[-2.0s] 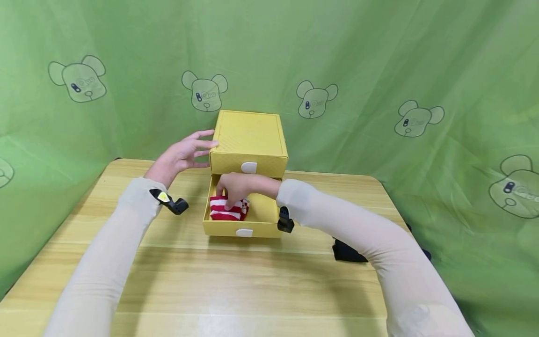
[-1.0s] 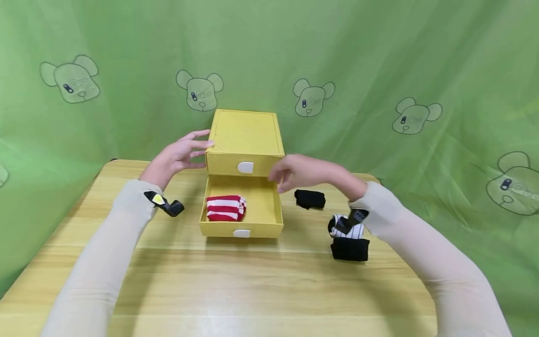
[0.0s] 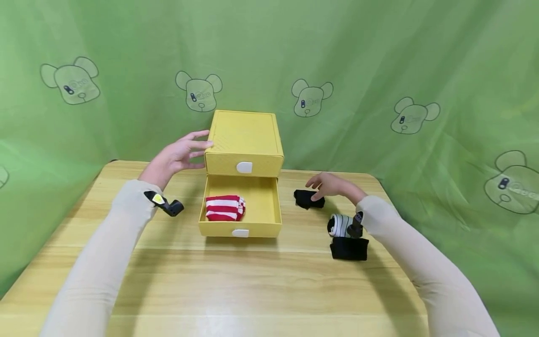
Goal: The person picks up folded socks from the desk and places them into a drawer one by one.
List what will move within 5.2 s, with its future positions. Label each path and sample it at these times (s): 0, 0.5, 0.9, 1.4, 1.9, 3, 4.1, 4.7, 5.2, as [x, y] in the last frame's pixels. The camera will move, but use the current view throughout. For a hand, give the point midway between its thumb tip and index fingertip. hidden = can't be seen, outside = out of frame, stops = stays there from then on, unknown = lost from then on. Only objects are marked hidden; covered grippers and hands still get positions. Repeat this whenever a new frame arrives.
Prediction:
black folded socks: [309, 199] [309, 199] [310, 205] [306, 209] [286, 195] [261, 206] [258, 210] stops
right hand: [321, 192] [318, 197] [318, 203] [316, 207] [294, 196] [270, 205] [268, 208] [246, 209] [244, 258]

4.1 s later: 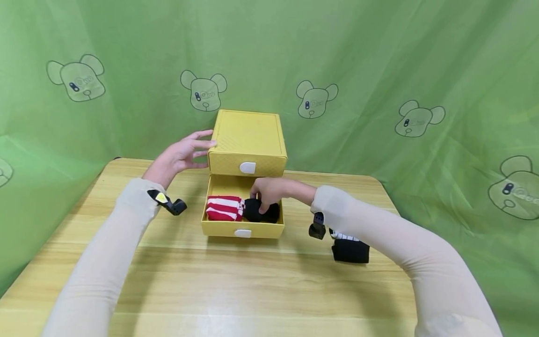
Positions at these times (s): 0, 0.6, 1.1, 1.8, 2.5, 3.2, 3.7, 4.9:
red and white striped folded socks: [225, 209] [225, 209] [225, 209] [225, 209] [227, 198] [227, 185] [227, 181] hidden
black folded socks: [261, 211] [262, 212] [262, 212] [262, 212] [262, 200] [261, 187] [260, 184] hidden
yellow drawer with white tab: [243, 213] [243, 213] [243, 213] [244, 212] [244, 206] [244, 196] [245, 192] [245, 186]
right hand: [271, 209] [249, 210] [247, 258] [252, 239] [255, 226] [253, 210] [254, 203] [255, 192]

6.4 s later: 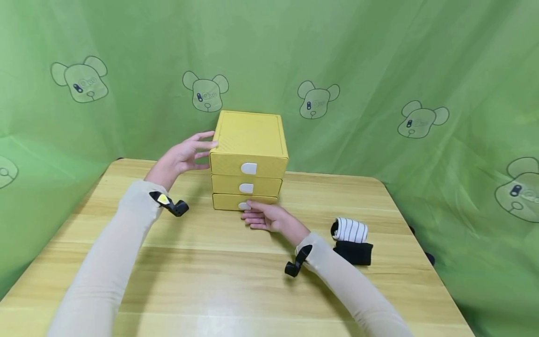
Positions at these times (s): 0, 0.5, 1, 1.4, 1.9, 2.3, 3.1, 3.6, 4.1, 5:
yellow drawer with white tab: [245, 203] [245, 207] [244, 215] [244, 221] stops
white folded socks with thin dark stripes: [350, 230] [350, 230] [350, 230] [350, 230] [350, 230] [350, 230] [350, 230] [349, 230] [342, 219] [247, 209]
right hand: [258, 206] [259, 215] [258, 230] [258, 241] [256, 250] [272, 246] [354, 216] [355, 226] [347, 215] [256, 203]

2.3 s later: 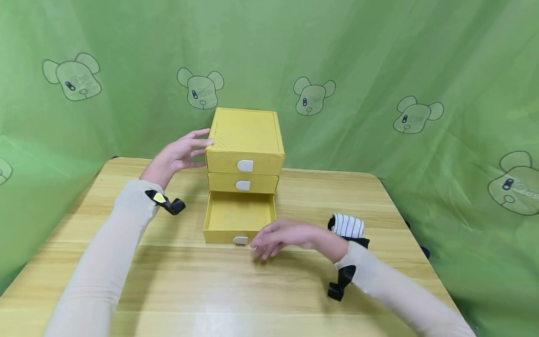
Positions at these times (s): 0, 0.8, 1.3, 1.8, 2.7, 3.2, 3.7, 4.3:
white folded socks with thin dark stripes: [346, 226] [346, 226] [345, 225] [338, 215] [243, 206] [227, 211] [225, 213] [223, 217]
right hand: [269, 243] [350, 212] [352, 222] [344, 211] [252, 201] [239, 205] [239, 207] [235, 207]

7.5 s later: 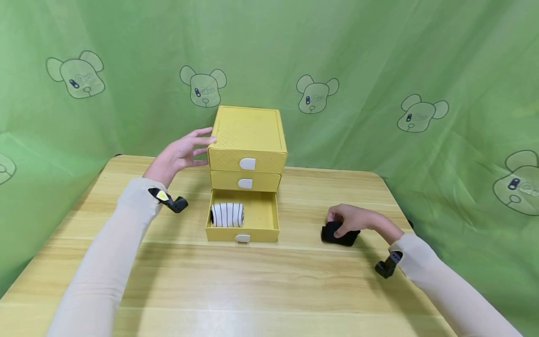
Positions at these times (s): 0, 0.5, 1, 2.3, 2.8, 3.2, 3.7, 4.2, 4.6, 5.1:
black folded socks: [340, 234] [320, 211] [287, 201] [260, 212] [258, 213] stops
right hand: [344, 230] [325, 206] [293, 196] [266, 207] [265, 207] [265, 209] [265, 208] [253, 211] [249, 248] [253, 247]

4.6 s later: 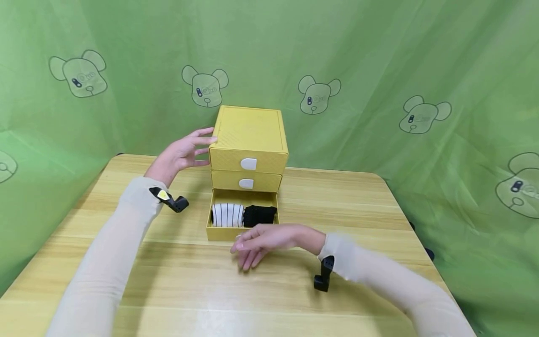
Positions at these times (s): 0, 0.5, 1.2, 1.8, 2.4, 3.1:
yellow drawer with white tab: [243, 218] [243, 218] [243, 219] [243, 215] [244, 209] [245, 201]
white folded socks with thin dark stripes: [227, 215] [227, 215] [227, 215] [226, 210] [229, 198] [229, 191]
black folded socks: [259, 216] [259, 216] [259, 216] [258, 212] [259, 199] [259, 192]
right hand: [249, 248] [253, 248] [255, 241] [254, 236] [256, 220] [256, 207]

